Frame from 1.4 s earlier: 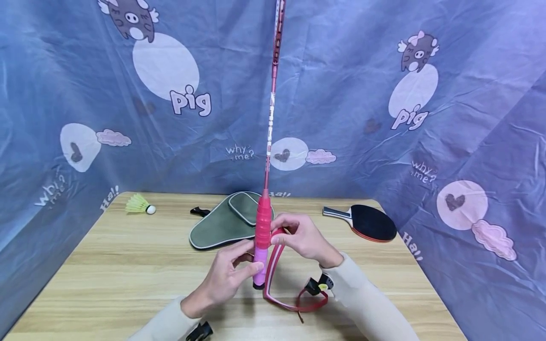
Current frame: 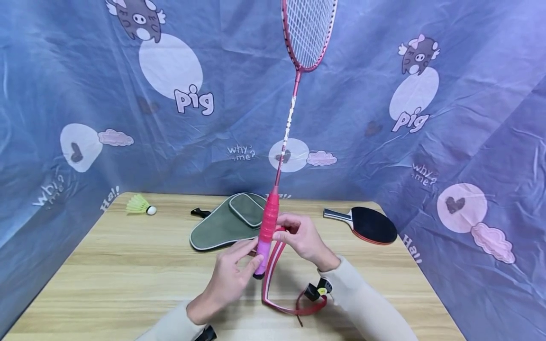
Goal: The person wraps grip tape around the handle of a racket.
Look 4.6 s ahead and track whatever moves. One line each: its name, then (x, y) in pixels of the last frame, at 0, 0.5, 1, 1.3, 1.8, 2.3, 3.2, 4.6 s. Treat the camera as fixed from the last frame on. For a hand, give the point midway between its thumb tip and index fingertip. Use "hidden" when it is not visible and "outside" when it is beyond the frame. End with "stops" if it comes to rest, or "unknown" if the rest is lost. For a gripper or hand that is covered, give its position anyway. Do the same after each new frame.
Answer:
pink badminton racket: (288, 131) (271, 130) (266, 127) (266, 126) (268, 124) (278, 124) (266, 124) (284, 126)
red grip tape: (276, 254) (276, 253) (278, 252) (278, 251) (275, 249) (277, 247) (272, 248) (271, 243)

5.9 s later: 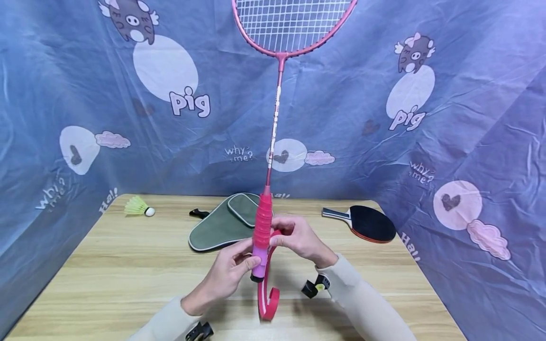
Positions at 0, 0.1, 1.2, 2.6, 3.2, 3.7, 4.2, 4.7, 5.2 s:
pink badminton racket: (276, 123) (280, 123) (284, 123) (284, 121) (266, 119) (263, 117) (269, 116) (277, 115) (274, 116)

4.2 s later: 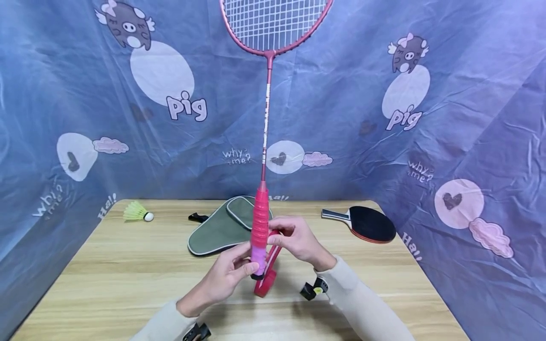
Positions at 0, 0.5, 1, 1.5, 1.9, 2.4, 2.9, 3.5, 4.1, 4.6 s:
pink badminton racket: (266, 119) (274, 118) (271, 119) (251, 116) (257, 115) (265, 115) (290, 118) (251, 114) (259, 109) (304, 114)
left hand: (267, 257) (264, 250) (264, 250) (263, 252) (260, 253) (261, 253) (259, 243) (264, 247) (263, 245) (258, 240)

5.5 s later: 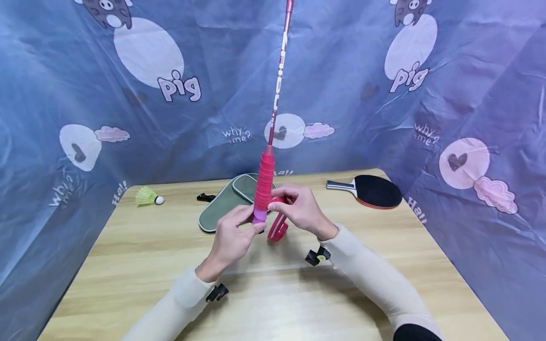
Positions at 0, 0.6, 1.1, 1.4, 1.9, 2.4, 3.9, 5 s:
pink badminton racket: (280, 78) (270, 81) (265, 79) (283, 73) (255, 72) (255, 71) (242, 66) (217, 68)

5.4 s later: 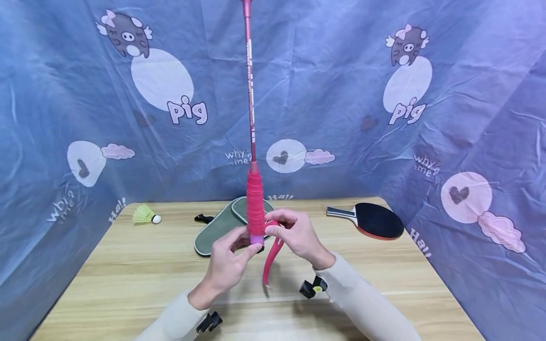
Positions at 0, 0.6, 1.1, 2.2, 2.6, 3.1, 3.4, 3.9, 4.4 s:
pink badminton racket: (251, 90) (249, 88) (271, 84) (264, 86) (259, 91) (282, 90) (292, 93) (277, 90) (272, 94)

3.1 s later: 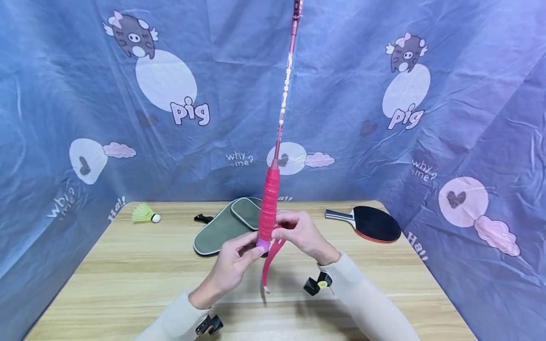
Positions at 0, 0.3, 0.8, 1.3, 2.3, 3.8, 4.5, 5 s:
pink badminton racket: (285, 94) (295, 96) (279, 93) (275, 97) (279, 97) (269, 93) (261, 92) (242, 88)

